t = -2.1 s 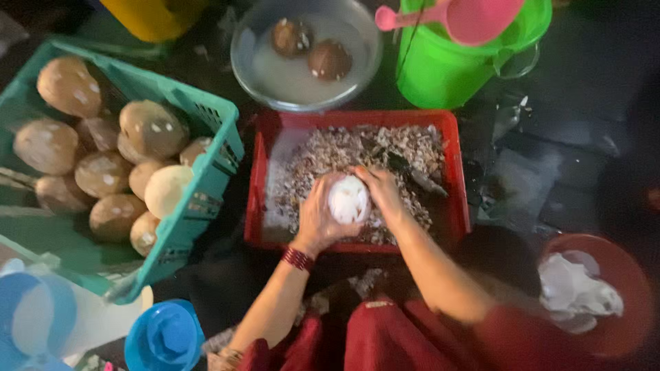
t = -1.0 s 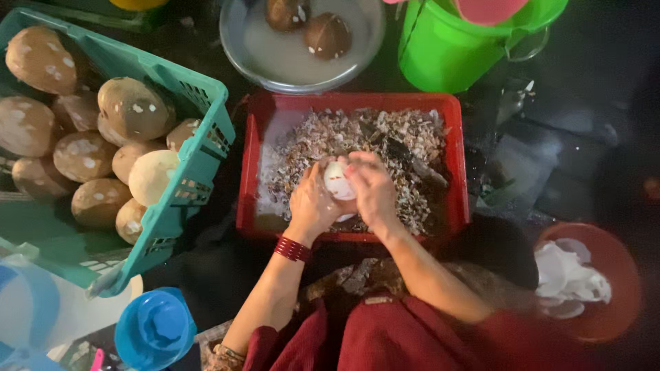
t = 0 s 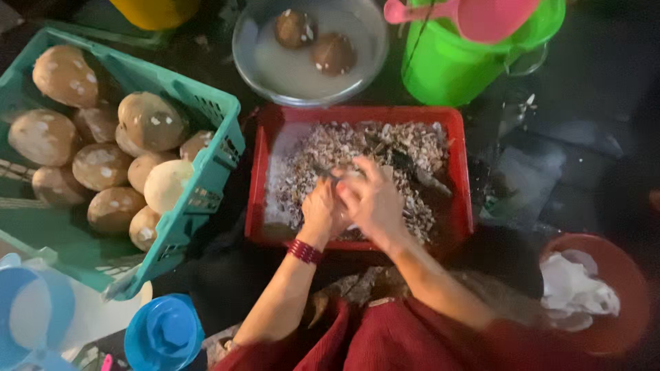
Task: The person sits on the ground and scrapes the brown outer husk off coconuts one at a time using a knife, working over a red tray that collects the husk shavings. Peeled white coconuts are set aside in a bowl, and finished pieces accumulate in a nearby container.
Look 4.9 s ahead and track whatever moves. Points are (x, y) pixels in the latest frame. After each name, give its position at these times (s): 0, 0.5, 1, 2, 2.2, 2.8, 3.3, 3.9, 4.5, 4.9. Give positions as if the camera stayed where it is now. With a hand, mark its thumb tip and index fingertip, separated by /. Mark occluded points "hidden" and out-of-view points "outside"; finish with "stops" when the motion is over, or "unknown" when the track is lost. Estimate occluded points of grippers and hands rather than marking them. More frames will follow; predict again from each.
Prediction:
peeled white coconut: (341, 188) (345, 195) (350, 195) (316, 188) (306, 190) (314, 183) (324, 179) (321, 183) (314, 182) (298, 172)
large dark knife: (419, 174) (419, 174) (419, 174) (414, 170) (415, 170) (389, 201) (350, 200) (357, 205) (335, 179) (352, 206)
small black peeler: (330, 176) (376, 196) (371, 191) (369, 201) stops
left hand: (365, 198)/(346, 176) (364, 219)/(327, 174) (343, 210)/(363, 183) (281, 191)/(319, 176) (262, 188)/(300, 168) (273, 183)/(311, 164) (286, 176)/(316, 161) (279, 174)/(313, 158) (298, 174)/(312, 159) (254, 172)/(297, 151)
right hand: (353, 183)/(352, 173) (374, 175)/(360, 174) (374, 183)/(367, 175) (395, 180)/(400, 162) (412, 181)/(419, 161) (391, 199)/(407, 165) (365, 219)/(354, 217) (358, 220)/(352, 212) (347, 204)/(360, 187) (349, 219)/(352, 221)

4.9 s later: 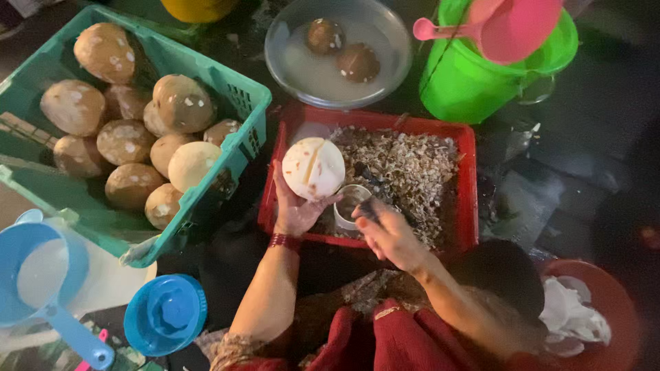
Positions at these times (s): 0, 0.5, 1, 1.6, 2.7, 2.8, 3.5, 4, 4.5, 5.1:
peeled white coconut: (313, 168) (327, 188) (309, 175) (353, 184) (361, 195) (365, 199) (326, 186) (352, 202) (338, 92) (339, 66)
large dark knife: (363, 206) (363, 211) (374, 185) hidden hidden hidden (388, 183) stops
left hand: (272, 163)/(314, 148) (295, 155)/(331, 153) (277, 159)/(308, 145) (367, 198)/(343, 163) (353, 189)/(342, 159) (348, 194)/(344, 164) (316, 176)/(322, 169) (321, 184)/(340, 181) (317, 103)/(304, 80) (322, 76)/(316, 57)
right hand: (358, 217)/(360, 222) (349, 216)/(354, 205) (358, 191)/(366, 177) (374, 198)/(363, 157) (383, 175)/(390, 156) (380, 181)/(376, 168) (370, 252)/(358, 236) (377, 213)/(369, 205) (365, 93)/(382, 71) (347, 77)/(348, 71)

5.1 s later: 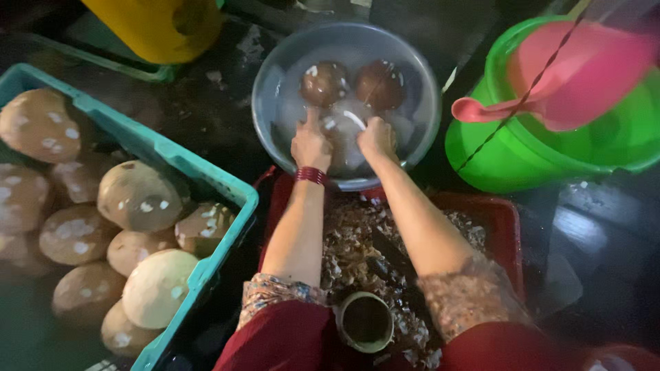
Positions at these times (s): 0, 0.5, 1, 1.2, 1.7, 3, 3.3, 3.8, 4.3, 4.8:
peeled white coconut: (345, 126) (389, 184) (625, 354) outside outside stops
brown coconut with white spots: (325, 83) (325, 83) (325, 83) (325, 83) (325, 83) (375, 180) (352, 221) (325, 86) (321, 104) (306, 105)
large dark knife: (392, 253) (392, 253) (392, 253) (392, 253) (392, 253) (392, 253) (392, 253) (421, 259) (379, 165) (372, 161)
left hand: (324, 124)/(316, 100) (355, 173)/(333, 156) (386, 243)/(389, 224) (319, 238)/(322, 222) (328, 238)/(323, 218) (320, 227)/(324, 202) (326, 216)/(343, 186) (356, 103)/(300, 49) (326, 98)/(298, 71) (317, 104)/(286, 72)
right hand: (354, 120)/(355, 112) (427, 164)/(426, 152) (623, 343)/(602, 317) outside (445, 196)/(439, 182) (402, 146)/(372, 148) (398, 209)/(389, 188) (436, 266)/(439, 239) (409, 215)/(418, 190) (397, 203)/(401, 179)

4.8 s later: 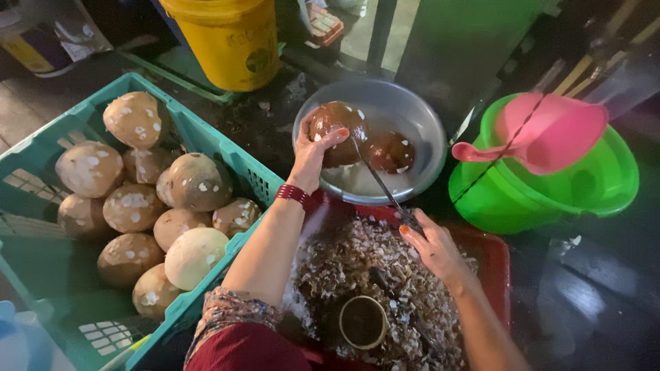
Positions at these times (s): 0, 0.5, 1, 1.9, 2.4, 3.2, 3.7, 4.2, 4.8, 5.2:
brown coconut with white spots: (336, 134) (346, 117) (360, 124) (375, 283) (368, 305) (370, 311) (366, 318) (365, 314) (365, 309) (364, 308)
large dark knife: (385, 189) (384, 186) (386, 201) (439, 261) (442, 265) (442, 265) (439, 257) (402, 306) (395, 313) (373, 319)
small black peeler: (385, 285) (385, 285) (385, 285) (385, 285) (408, 311) (405, 313) (417, 339) hidden hidden hidden
left hand: (345, 134)/(324, 107) (368, 136)/(323, 94) (380, 149)/(347, 99) (377, 299)/(342, 249) (375, 335)/(337, 258) (384, 335)/(357, 266) (372, 347)/(359, 274) (377, 345)/(358, 269) (366, 342)/(357, 270) (370, 343)/(357, 269)
right hand: (402, 230)/(408, 210) (395, 216)/(405, 202) (386, 213)/(392, 207) (442, 293)/(441, 286) (411, 300)/(415, 278) (405, 279)/(404, 276) (434, 277)/(453, 258) (407, 307)/(402, 279) (386, 326)/(396, 277) (371, 333)/(388, 284)

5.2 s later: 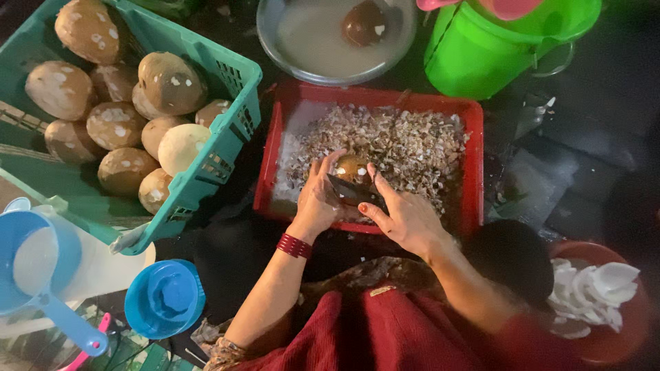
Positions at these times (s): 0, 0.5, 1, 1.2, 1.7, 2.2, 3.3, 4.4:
large dark knife: (363, 196) (357, 172) (363, 179) (364, 182) (401, 204) (364, 188) (353, 174) (350, 180)
left hand: (363, 216)/(343, 153) (372, 200)/(337, 153) (368, 194)/(340, 144) (365, 206)/(343, 150) (367, 207)/(347, 151) (368, 208)/(345, 150) (371, 203)/(336, 152) (364, 205)/(335, 150)
right hand: (362, 207)/(374, 165) (368, 175)/(379, 164) (363, 186)/(377, 160) (369, 189)/(383, 167) (380, 164)/(372, 171) (364, 194)/(381, 164) (367, 178)/(385, 159) (365, 183)/(383, 162)

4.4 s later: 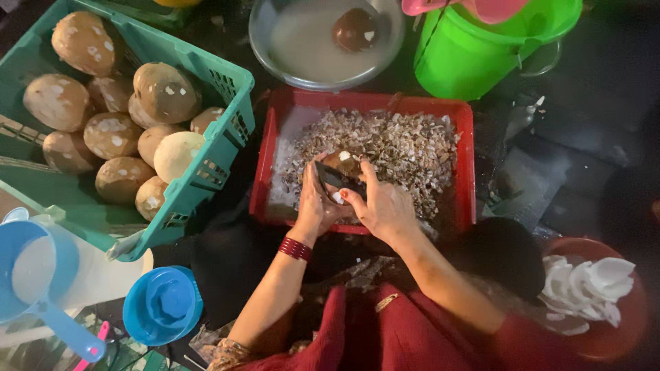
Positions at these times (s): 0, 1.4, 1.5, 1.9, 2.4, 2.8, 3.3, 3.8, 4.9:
large dark knife: (345, 182) (386, 212) (369, 194) (389, 215) (353, 191) (349, 189) (343, 186) (383, 224) (412, 157)
left hand: (360, 207)/(329, 153) (359, 209)/(329, 154) (359, 208)/(329, 154) (362, 206)/(334, 153) (355, 206)/(327, 152) (361, 207)/(335, 154) (356, 198)/(323, 149) (363, 199)/(323, 149) (358, 209)/(315, 149)
right hand: (360, 186)/(377, 164) (366, 161)/(364, 157) (356, 171)/(364, 156) (370, 160)/(371, 160) (349, 183)/(362, 157) (359, 166)/(378, 157) (345, 190)/(367, 160) (357, 157)/(370, 151) (383, 187)/(387, 175)

